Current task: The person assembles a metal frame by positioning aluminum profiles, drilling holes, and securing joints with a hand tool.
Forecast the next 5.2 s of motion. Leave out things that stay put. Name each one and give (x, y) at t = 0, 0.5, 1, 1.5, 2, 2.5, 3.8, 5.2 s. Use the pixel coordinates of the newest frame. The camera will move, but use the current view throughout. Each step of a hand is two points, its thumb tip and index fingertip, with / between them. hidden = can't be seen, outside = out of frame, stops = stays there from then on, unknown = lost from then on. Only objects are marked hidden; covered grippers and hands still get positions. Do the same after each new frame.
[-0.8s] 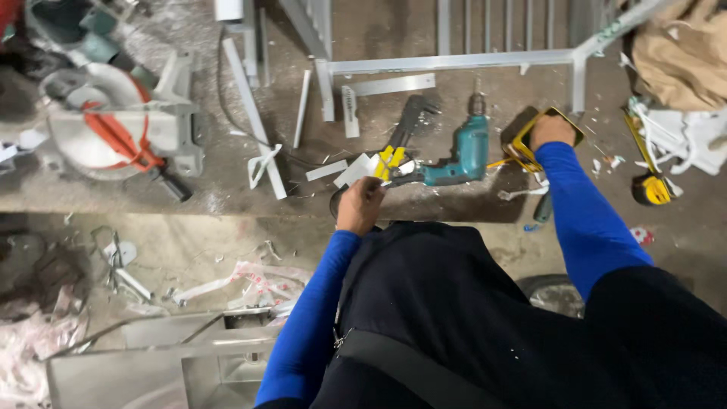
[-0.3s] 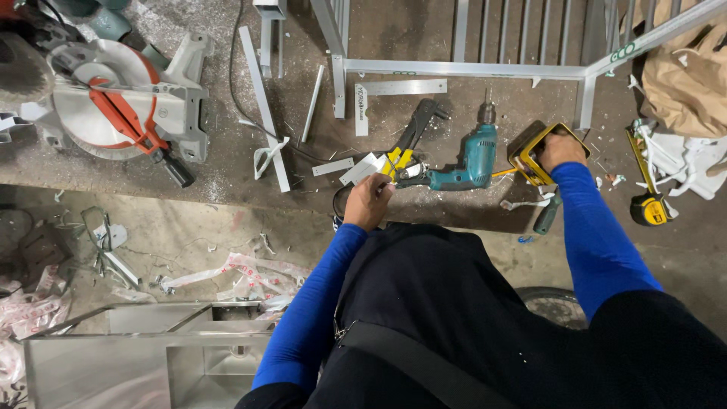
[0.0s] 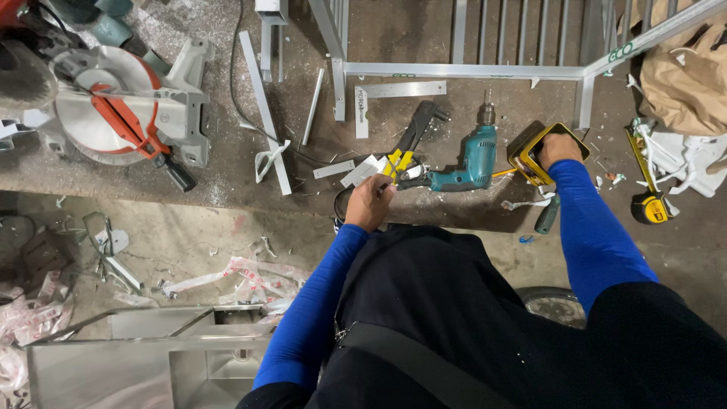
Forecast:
small metal rivets: hidden hidden (565, 147) (519, 138) (403, 183) (334, 149) (299, 137) (327, 155)
left hand: (392, 188)/(389, 181) (399, 184)/(396, 177) (410, 186)/(410, 178) (423, 179)/(422, 171) (406, 183)/(404, 177) (334, 148)/(337, 151) (306, 129)/(310, 132) (332, 161)/(330, 152)
right hand: (544, 146)/(546, 142) (562, 141)/(564, 139) (560, 143)/(563, 142) (530, 135)/(529, 133) (407, 187)/(412, 187) (336, 154)/(337, 148) (384, 88)/(386, 92) (340, 161)/(342, 160)

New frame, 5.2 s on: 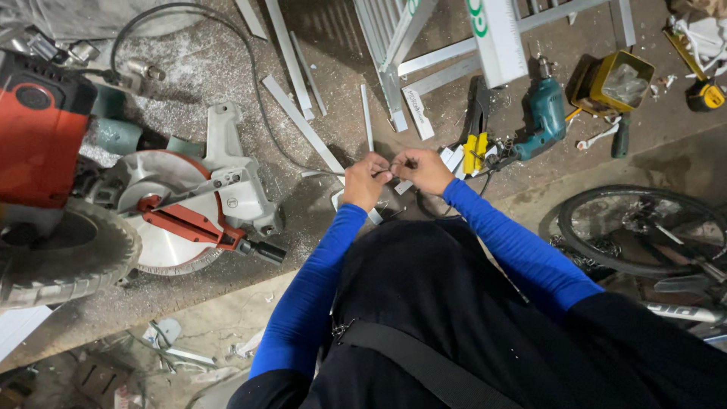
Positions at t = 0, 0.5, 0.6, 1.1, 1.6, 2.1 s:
small metal rivets: (383, 170) (365, 174) (360, 177) stops
left hand: (390, 175)/(384, 166) (374, 171)/(370, 167) (369, 172)/(366, 169) stops
right hand: (397, 171)/(397, 169) (407, 105)/(409, 102) (407, 105)/(409, 103) (405, 111)/(408, 108) stops

